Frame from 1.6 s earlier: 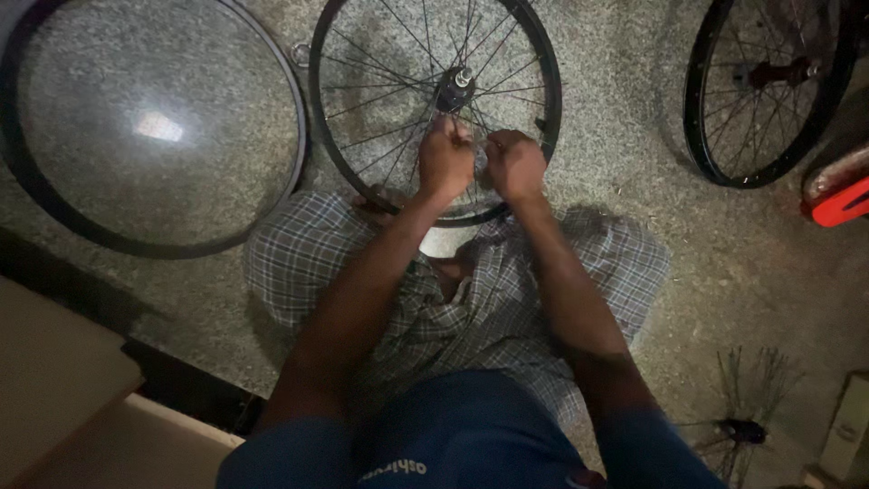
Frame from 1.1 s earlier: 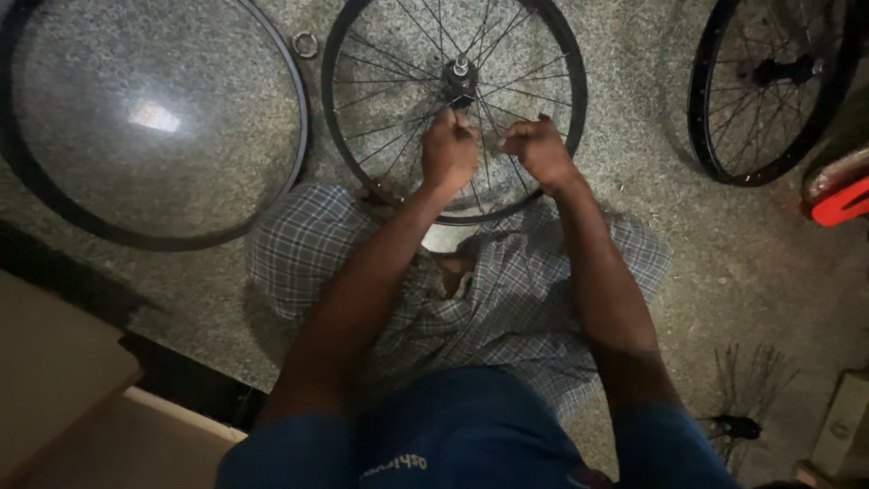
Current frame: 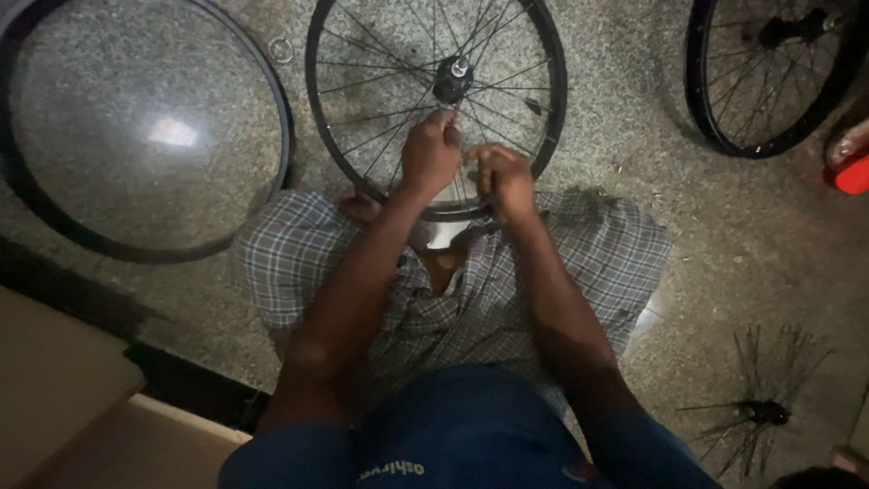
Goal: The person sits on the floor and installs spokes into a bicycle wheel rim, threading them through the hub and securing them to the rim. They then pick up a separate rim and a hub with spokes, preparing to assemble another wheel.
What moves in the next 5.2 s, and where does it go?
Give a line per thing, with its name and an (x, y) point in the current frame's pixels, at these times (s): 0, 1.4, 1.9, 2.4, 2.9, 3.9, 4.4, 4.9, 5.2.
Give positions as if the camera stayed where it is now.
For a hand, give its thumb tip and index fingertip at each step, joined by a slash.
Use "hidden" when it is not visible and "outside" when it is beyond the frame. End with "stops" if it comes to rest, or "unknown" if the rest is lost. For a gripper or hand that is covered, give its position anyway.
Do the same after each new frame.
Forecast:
black spoked bicycle wheel: (445, 84) (440, 77) (434, 71) (435, 76) (435, 74) (433, 71) (411, 46) (412, 49) (418, 52)
left hand: (456, 123)/(455, 115) (466, 181)/(452, 190) (501, 167)/(490, 157) (504, 162)/(497, 160) (505, 161)/(496, 152) (503, 156)/(492, 152) (486, 135)/(476, 131) (484, 157)/(468, 138) (479, 160)/(464, 142)
right hand: (486, 156)/(473, 155) (549, 153)/(546, 162) (571, 178)/(560, 168) (553, 190)/(542, 188) (523, 201)/(519, 192) (502, 193)/(505, 190) (484, 172)/(493, 172) (485, 183)/(503, 179) (477, 182)/(485, 177)

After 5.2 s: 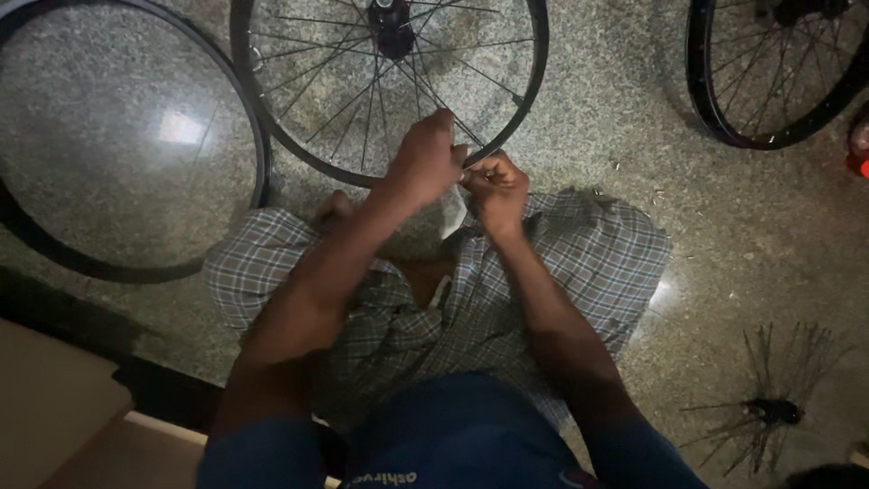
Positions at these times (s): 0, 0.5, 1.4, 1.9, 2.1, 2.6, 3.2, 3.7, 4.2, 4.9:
left hand: (463, 150)/(446, 131) (475, 153)/(460, 165) (459, 165)/(459, 168) (472, 158)/(456, 162) (457, 170)/(458, 168) (468, 157)/(456, 175) (441, 147)/(435, 141) (469, 155)/(462, 147) (472, 143)/(469, 152) (479, 139)/(476, 146)
right hand: (462, 172)/(470, 166) (471, 178)/(474, 173) (477, 178)/(482, 173) (475, 177)/(480, 173) (475, 178)/(482, 174) (473, 177)/(478, 173) (451, 189)/(453, 185) (449, 206)/(444, 200) (506, 172)/(500, 164) (488, 168)/(493, 166)

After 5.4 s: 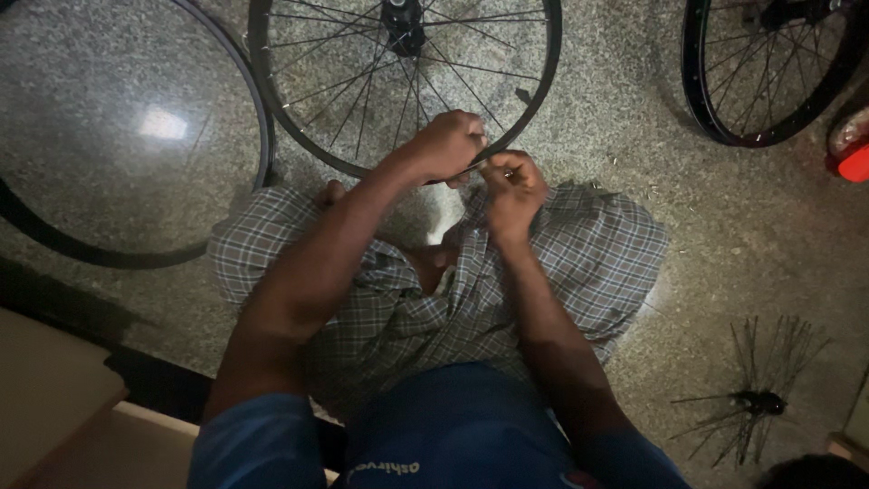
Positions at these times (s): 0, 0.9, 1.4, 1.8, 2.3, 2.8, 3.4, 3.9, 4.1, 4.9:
black spoked bicycle wheel: (405, 35) (413, 42) (413, 39) (417, 39) stops
right hand: (487, 166)/(494, 163) (489, 169)/(495, 163) (485, 169)/(491, 165) (486, 169)/(494, 165) (487, 171)/(496, 166) (487, 174)/(494, 169) (491, 169)/(498, 168) (490, 171)/(496, 168) (486, 172)/(493, 166) (482, 183)/(488, 176)

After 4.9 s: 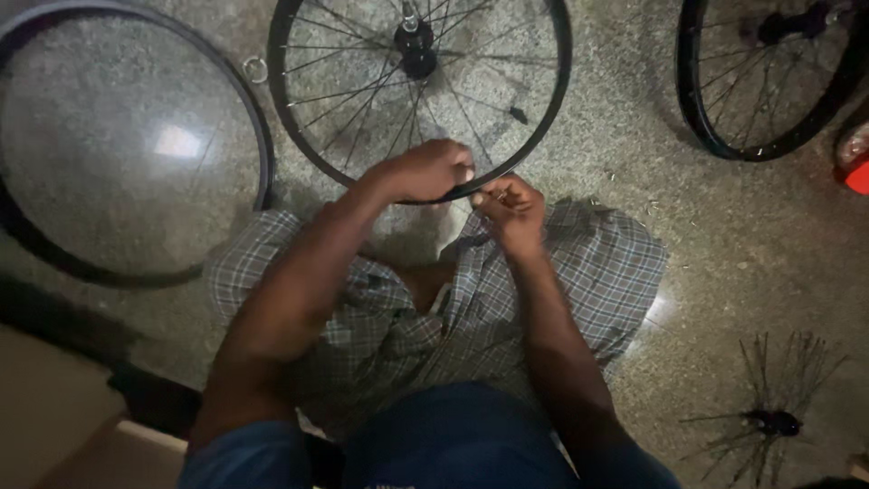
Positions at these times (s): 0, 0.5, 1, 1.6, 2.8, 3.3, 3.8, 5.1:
black spoked bicycle wheel: (417, 57) (421, 62) (400, 61) (394, 76) (380, 89) (392, 85) (411, 79) (416, 64)
left hand: (469, 172)/(460, 183) (442, 180)/(441, 174) (427, 72)/(418, 69) (416, 100)/(425, 101) (397, 121)/(408, 124) (439, 178)/(424, 164) (477, 173)/(473, 166) (493, 158)/(489, 158)
right hand: (479, 199)/(485, 192) (563, 158)/(553, 147) (552, 152)/(547, 138) (522, 149)/(521, 145) (506, 155)/(504, 151) (521, 157)/(517, 152) (548, 157)/(546, 157) (502, 183)/(508, 183)

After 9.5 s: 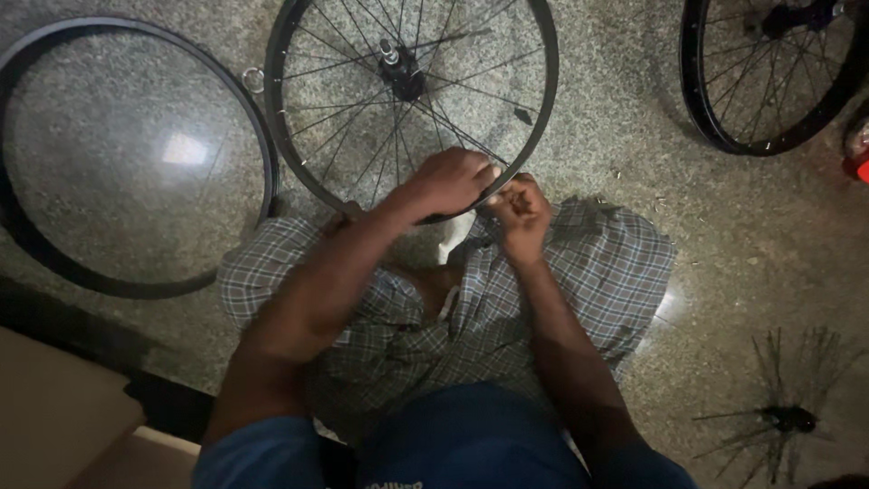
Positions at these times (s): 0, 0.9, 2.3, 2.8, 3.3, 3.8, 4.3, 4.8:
left hand: (495, 170)/(481, 175) (487, 177)/(480, 178) (446, 175)/(447, 173) (476, 172)/(475, 159) (480, 166)/(480, 178) stops
right hand: (493, 198)/(502, 191) (500, 195)/(499, 192) (440, 230)/(435, 225) (465, 224)/(457, 215) (528, 201)/(520, 192) (514, 194)/(507, 187) (492, 193)/(497, 188) (490, 189)/(495, 187)

